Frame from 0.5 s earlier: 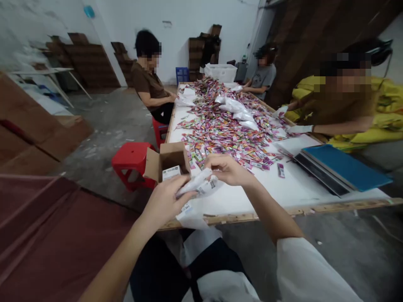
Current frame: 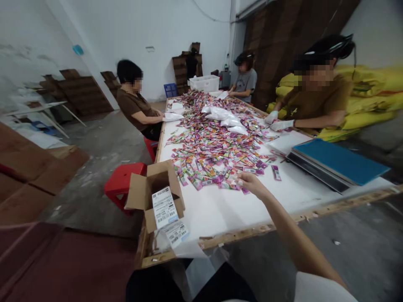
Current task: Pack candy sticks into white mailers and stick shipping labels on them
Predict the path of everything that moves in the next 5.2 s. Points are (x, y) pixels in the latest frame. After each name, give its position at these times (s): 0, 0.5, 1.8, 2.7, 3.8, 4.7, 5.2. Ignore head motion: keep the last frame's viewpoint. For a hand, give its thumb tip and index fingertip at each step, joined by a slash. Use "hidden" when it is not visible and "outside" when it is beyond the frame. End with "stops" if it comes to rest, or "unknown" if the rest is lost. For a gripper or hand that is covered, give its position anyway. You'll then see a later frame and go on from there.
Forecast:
white mailer: hidden hidden hidden hidden (220, 185) (213, 207) (203, 212)
white mailer: hidden hidden hidden hidden (258, 190) (263, 205) (259, 210)
white mailer: hidden hidden hidden (216, 117) (247, 166) stops
right hand: (235, 180)/(238, 182) (239, 171)/(238, 170) (235, 124)/(234, 124) (221, 122)/(220, 123) (271, 202)/(273, 188) (279, 220)/(286, 210) (269, 226)/(271, 223)

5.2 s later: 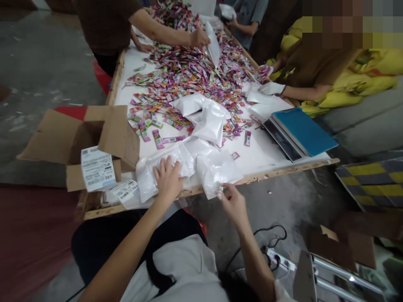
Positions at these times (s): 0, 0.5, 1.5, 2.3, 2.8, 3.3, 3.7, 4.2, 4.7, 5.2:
strip of shipping labels: (103, 174) (103, 174) (103, 174) (103, 174) (103, 174) (119, 174) (65, 207) (112, 195) (96, 188) (107, 190)
white mailer: (162, 170) (164, 169) (175, 167) (175, 167) (175, 167) (175, 167) (169, 169) (160, 173) (160, 173) (166, 168)
white mailer: hidden (160, 113) (159, 137) (159, 131) (162, 133) stops
white mailer: (211, 122) (229, 144) (251, 172) stops
white mailer: hidden hidden (206, 122) (217, 130) stops
shipping label: hidden hidden hidden hidden hidden hidden hidden hidden (216, 162) (148, 175)
left hand: (183, 175)/(180, 162) (184, 178)/(181, 163) (175, 157)/(170, 138) (157, 137)/(144, 129) (95, 199)/(73, 190) (120, 187)/(113, 185) (55, 213)/(69, 202) (100, 208)/(115, 203) (105, 205)/(105, 202) (105, 210)/(113, 204)

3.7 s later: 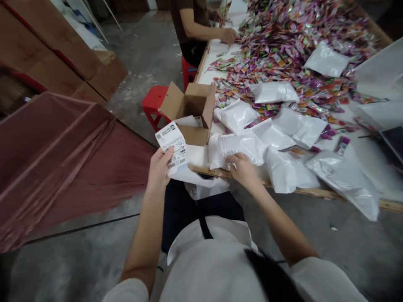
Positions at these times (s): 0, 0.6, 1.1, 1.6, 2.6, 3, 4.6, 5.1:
strip of shipping labels: (173, 148) (198, 151) (186, 144) (192, 147) (194, 141) (188, 148) (197, 144) (199, 144)
white mailer: (346, 180) (346, 180) (346, 180) (346, 180) (346, 180) (346, 180) (346, 180) (329, 168)
shipping label: hidden hidden (357, 141) (219, 148) (222, 149) stops
shipping label: hidden hidden hidden hidden hidden (243, 106) (235, 116) (235, 116)
left hand: (178, 148)/(177, 146) (198, 156)/(200, 159) (195, 157)/(191, 156) (196, 160)/(196, 159) (203, 149)/(200, 151) (196, 150)/(192, 152) (213, 159)/(205, 160) (215, 159)/(206, 157)
right hand: (230, 163)/(225, 160) (212, 168)/(205, 166) (304, 132)/(283, 129) (219, 153)/(220, 135) (219, 168)/(210, 173) (241, 86)/(239, 91) unknown

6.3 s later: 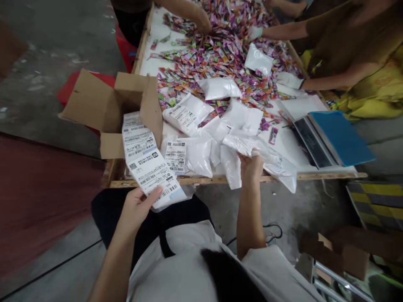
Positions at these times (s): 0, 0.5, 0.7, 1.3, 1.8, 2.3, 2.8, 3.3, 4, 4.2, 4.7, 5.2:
strip of shipping labels: (147, 161) (152, 162) (142, 163) (130, 168) (125, 173) (138, 176) (140, 165) (135, 162) (139, 166) (138, 170) (139, 167) (141, 166)
white mailer: (230, 167) (230, 167) (230, 167) (230, 167) (230, 167) (230, 167) (230, 167) (230, 167) (246, 156) (249, 157) stops
white mailer: (253, 148) (187, 123) (187, 123) (187, 123) (188, 119) (187, 132) stops
white mailer: (216, 132) (216, 132) (216, 132) (216, 132) (216, 132) (216, 132) (216, 132) (216, 132) (216, 132) (216, 132) (219, 132) (260, 126)
shipping label: hidden hidden hidden (253, 164) (175, 123) (183, 136) stops
shipping label: hidden hidden hidden hidden hidden hidden hidden (289, 222) (239, 154) (243, 150) (239, 156) hidden
left hand: (166, 185)/(162, 183) (164, 195)/(162, 190) (160, 194)/(163, 183) (153, 178)/(144, 187) (146, 180)/(142, 185) (152, 192)/(152, 181) (153, 172)/(151, 170) (151, 169)/(146, 164) (152, 170)/(145, 162) (152, 173)/(143, 165) (151, 174)/(145, 167) (153, 169)/(147, 166)
right hand: (255, 144)/(248, 143) (176, 169)/(173, 159) (168, 181)/(165, 169) (235, 151)/(234, 148) (170, 140)/(166, 124) (154, 181)/(143, 177) (180, 201)/(174, 192) (262, 182)/(235, 179) (232, 159)/(243, 146) (238, 153)/(261, 138) (225, 130)/(233, 127) (285, 132)/(286, 142)

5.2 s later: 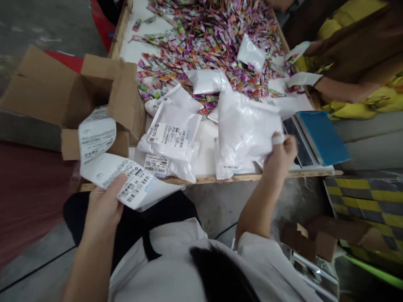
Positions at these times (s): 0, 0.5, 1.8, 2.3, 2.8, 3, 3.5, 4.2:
strip of shipping labels: (113, 170) (119, 181) (107, 162) (101, 174) (103, 166) (101, 168) (113, 181) (112, 169)
white mailer: (247, 128) (213, 163) (213, 163) (208, 164) (213, 161) stops
white mailer: (230, 115) (230, 115) (230, 115) (230, 115) (227, 109) (231, 110) (186, 160) (179, 164)
shipping label: hidden hidden (166, 219) (211, 160) (210, 160) (210, 160) hidden hidden
left hand: (128, 173)/(122, 169) (147, 215)/(146, 200) (131, 175)/(132, 173) (120, 178)/(115, 179) (123, 173)/(113, 168) (123, 174)/(114, 170) (130, 189)/(130, 183) (126, 180)/(128, 178)
right hand: (272, 134)/(272, 145) (153, 195)/(154, 173) (173, 210)/(165, 214) (214, 145)/(225, 140) (224, 126)/(230, 115) (242, 113)/(242, 111) (194, 181)/(192, 164) (160, 206)/(151, 216)

